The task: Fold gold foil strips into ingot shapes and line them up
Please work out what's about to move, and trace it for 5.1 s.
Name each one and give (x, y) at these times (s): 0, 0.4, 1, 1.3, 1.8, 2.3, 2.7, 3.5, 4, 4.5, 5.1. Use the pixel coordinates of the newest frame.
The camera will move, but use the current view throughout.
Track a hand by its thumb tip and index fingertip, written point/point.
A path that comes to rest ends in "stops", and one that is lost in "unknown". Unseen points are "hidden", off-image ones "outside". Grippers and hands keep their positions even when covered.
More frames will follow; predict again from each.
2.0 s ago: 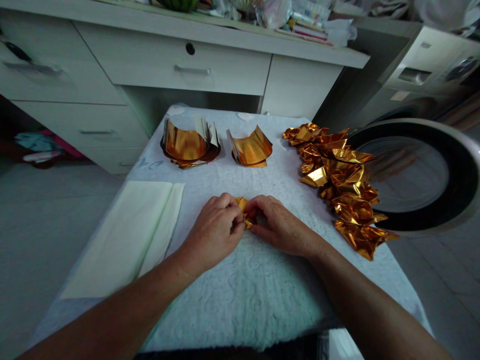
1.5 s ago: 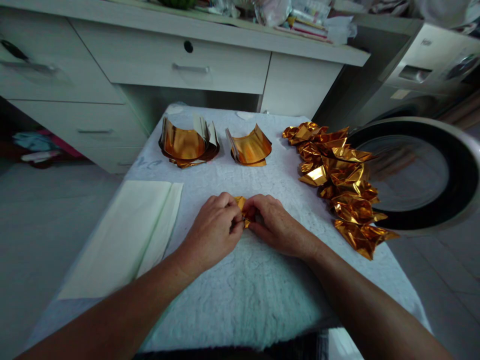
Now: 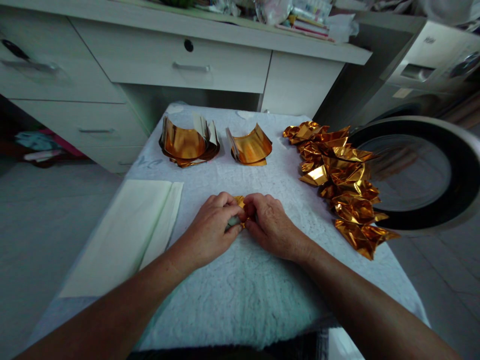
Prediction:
left hand: (238, 225)/(245, 222) (238, 224)/(244, 221) (237, 224)/(244, 222) (234, 228)/(245, 222) (232, 220)/(239, 209) (219, 201)/(231, 199) (224, 204)/(232, 205) (228, 212)/(231, 216) (228, 213)/(237, 216) (221, 228)/(237, 219) (228, 213)/(231, 217)
right hand: (250, 219)/(245, 211) (248, 220)/(240, 198) (259, 227)/(240, 192) (259, 232)/(247, 217) (246, 226)/(244, 226) (248, 224)/(247, 226) (246, 228)/(247, 227) (256, 216)/(252, 217) (261, 218)/(254, 207) (257, 215)/(254, 219) (261, 214)/(253, 215)

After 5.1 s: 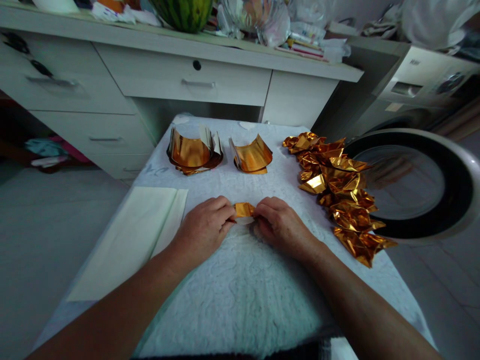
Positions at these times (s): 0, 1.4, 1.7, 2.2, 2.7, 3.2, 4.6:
left hand: (230, 219)/(233, 224) (230, 218)/(227, 226) (230, 218)/(226, 224) (229, 219)/(224, 227) (227, 220)/(223, 226) (227, 219)/(236, 220) (224, 221)/(237, 221)
right hand: (262, 220)/(254, 222) (256, 216)/(257, 220) (256, 215)/(258, 220) (256, 213)/(258, 219) (257, 213)/(264, 221) (256, 217)/(249, 222) (241, 218)/(248, 216)

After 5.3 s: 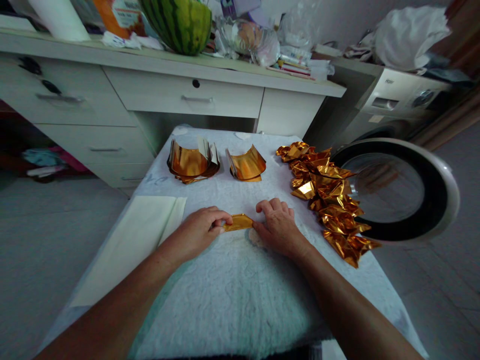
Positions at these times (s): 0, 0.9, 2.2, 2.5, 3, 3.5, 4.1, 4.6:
left hand: (220, 228)/(232, 225) (220, 227)/(232, 225) (231, 225)/(231, 223) (231, 224)/(234, 220) (229, 219)/(235, 218) (226, 215)/(235, 212) (227, 214)/(234, 216) (228, 216)/(235, 217)
right hand: (255, 222)/(256, 212) (267, 216)/(260, 210) (251, 222)/(246, 223) (252, 218)/(247, 220) (255, 218)/(246, 215) (249, 217)/(246, 218) (251, 224)/(242, 221) (250, 218)/(244, 222)

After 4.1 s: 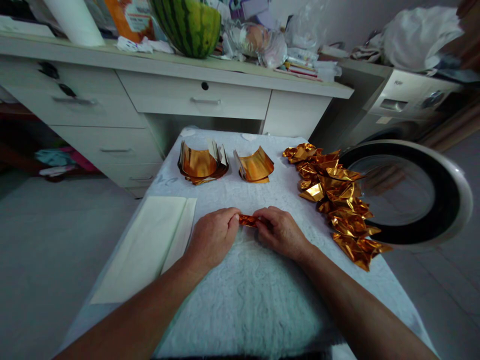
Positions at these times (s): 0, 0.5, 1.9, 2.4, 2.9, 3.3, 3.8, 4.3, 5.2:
left hand: (237, 215)/(243, 217) (238, 217)/(244, 217) (236, 219)/(243, 213) (238, 223)/(247, 212) (238, 223)/(245, 213) (241, 226)/(249, 213) (240, 223)/(248, 211) stops
right hand: (260, 225)/(251, 222) (260, 219)/(254, 223) (261, 218)/(257, 222) (261, 216)/(258, 221) (260, 219)/(257, 224) (261, 215)/(258, 220) (261, 217)/(258, 222) stops

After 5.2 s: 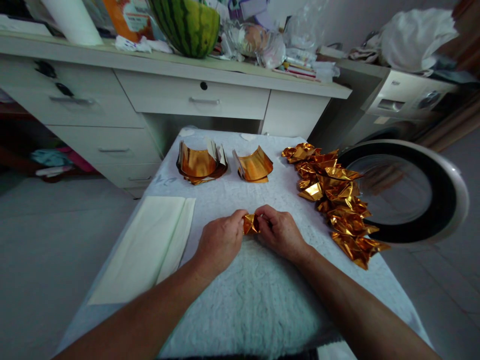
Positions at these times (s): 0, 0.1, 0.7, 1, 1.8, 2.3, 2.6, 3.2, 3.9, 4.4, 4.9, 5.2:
folded gold foil ingot: (251, 224) (251, 223) (247, 215) (247, 214) (247, 212) (259, 194) (285, 173) hidden hidden hidden hidden hidden
left hand: (241, 221)/(247, 217) (241, 221)/(247, 217) (236, 214)/(242, 212) (235, 210)/(242, 210) (234, 205)/(237, 203) (237, 211)/(236, 201) (237, 219)/(239, 209) (238, 224)/(240, 214) (237, 224)/(242, 218) stops
right hand: (259, 219)/(254, 220) (260, 218)/(255, 220) (265, 222)/(256, 223) (264, 220)/(255, 222) (265, 221)/(255, 220) (274, 204)/(268, 204) (291, 191)/(289, 188) (322, 182)/(346, 167) (276, 203)/(271, 197) (271, 186)/(273, 184) (272, 168)/(272, 173) (277, 168)/(273, 172)

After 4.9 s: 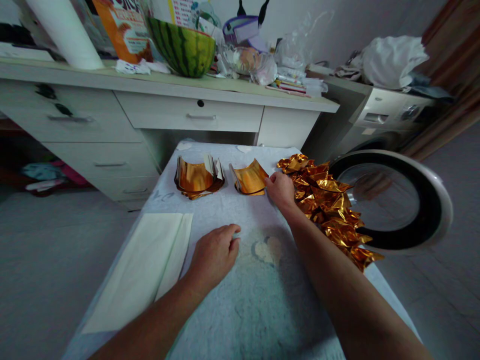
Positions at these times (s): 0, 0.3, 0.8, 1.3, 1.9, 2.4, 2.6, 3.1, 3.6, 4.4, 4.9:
gold foil sheet with white back: (251, 177) (253, 178) (265, 193) (244, 216) (251, 225) (246, 223) (246, 218) (249, 220) (246, 237) (242, 232) (242, 232)
left hand: (235, 239)/(241, 233) (236, 240)/(240, 233) (237, 226)/(236, 217) (231, 225)/(228, 206) (238, 227)/(237, 216) (233, 231)/(232, 211) (230, 227)/(229, 213) (221, 220)/(223, 208) (226, 245)/(240, 228) (232, 231)/(229, 232) (232, 232)/(230, 220)
right hand: (268, 180)/(268, 184) (272, 180)/(269, 184) (286, 180)/(286, 191) (268, 197)/(268, 208) (274, 198)/(275, 201) (263, 208)/(263, 209) (268, 205)/(269, 207) (277, 208)/(274, 206) (267, 234)/(263, 234) (254, 224)/(252, 211) (254, 225)/(253, 215)

